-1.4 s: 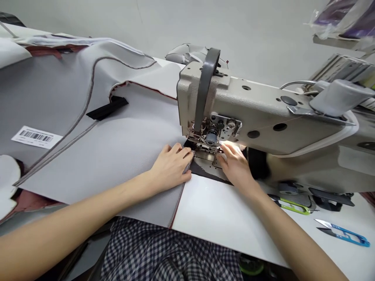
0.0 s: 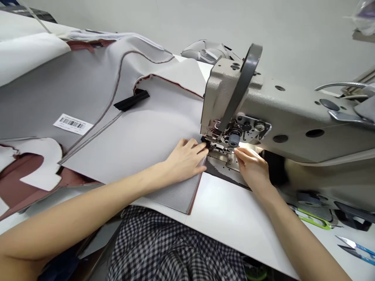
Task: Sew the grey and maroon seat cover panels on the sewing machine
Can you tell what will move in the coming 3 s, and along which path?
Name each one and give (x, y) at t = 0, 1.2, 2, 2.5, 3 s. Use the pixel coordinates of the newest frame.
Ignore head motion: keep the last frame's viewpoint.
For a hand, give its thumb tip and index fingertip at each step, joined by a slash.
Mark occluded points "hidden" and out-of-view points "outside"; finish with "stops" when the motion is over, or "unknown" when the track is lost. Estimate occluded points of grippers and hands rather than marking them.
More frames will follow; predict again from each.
grey and maroon seat cover: (114, 125) (128, 118) (135, 110) (135, 105) (133, 106)
left hand: (203, 173)/(205, 156) (177, 194)/(196, 187) (189, 171)/(202, 169) (189, 162)/(203, 164) unknown
right hand: (239, 154)/(231, 152) (135, 236)/(148, 199) (146, 207)/(159, 176) (151, 186)/(166, 168) (151, 181)/(167, 159)

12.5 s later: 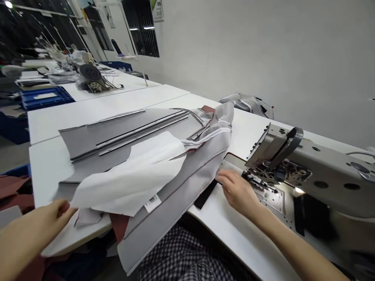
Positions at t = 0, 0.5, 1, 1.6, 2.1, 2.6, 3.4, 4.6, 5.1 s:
grey and maroon seat cover: (149, 168) (145, 145) (145, 109) (177, 148) (187, 154) (193, 153) (200, 155) (201, 154) (203, 152)
right hand: (225, 182)/(215, 177) (213, 158)/(208, 147) unknown

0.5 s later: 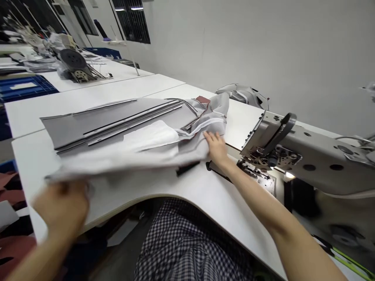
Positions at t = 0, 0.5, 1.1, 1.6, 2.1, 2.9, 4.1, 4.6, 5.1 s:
grey and maroon seat cover: (138, 137) (136, 98) (171, 139) (182, 145) (188, 144) (195, 146) (196, 145) (198, 143) (197, 142)

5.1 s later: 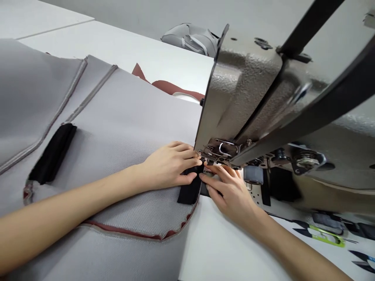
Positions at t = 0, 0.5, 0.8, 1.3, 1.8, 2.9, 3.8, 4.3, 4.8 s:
grey and maroon seat cover: (103, 148) (97, 161) (99, 153) (102, 152) (74, 177) (104, 143) (86, 143) (74, 152) outside
left hand: (196, 171)/(201, 164) (195, 178)/(202, 173) (195, 174)/(201, 171) (196, 167)/(201, 165) (200, 187)/(206, 177) (195, 167)/(198, 162) (195, 161)/(199, 157) (205, 178)/(195, 161) (135, 152)/(134, 154)
right hand: (212, 181)/(199, 176) (213, 187)/(198, 185) (213, 184)/(198, 182) (214, 182)/(199, 175) (210, 192)/(196, 189) (208, 181)/(197, 172) (201, 201)/(190, 190) (182, 236)/(174, 201) (156, 233)/(136, 205)

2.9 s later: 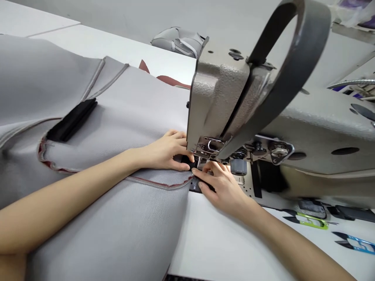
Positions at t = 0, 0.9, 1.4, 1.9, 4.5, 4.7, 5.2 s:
grey and maroon seat cover: (97, 148) (78, 150) (66, 159) outside outside outside outside
left hand: (189, 167)/(192, 162) (189, 161)/(193, 157) (199, 177)/(189, 161) (129, 156)/(127, 157) (138, 184)/(141, 191) (140, 179)/(141, 168) (142, 179)/(149, 166)
right hand: (202, 180)/(192, 172) (196, 199)/(185, 189) (179, 234)/(170, 200) (153, 233)/(132, 207) unknown

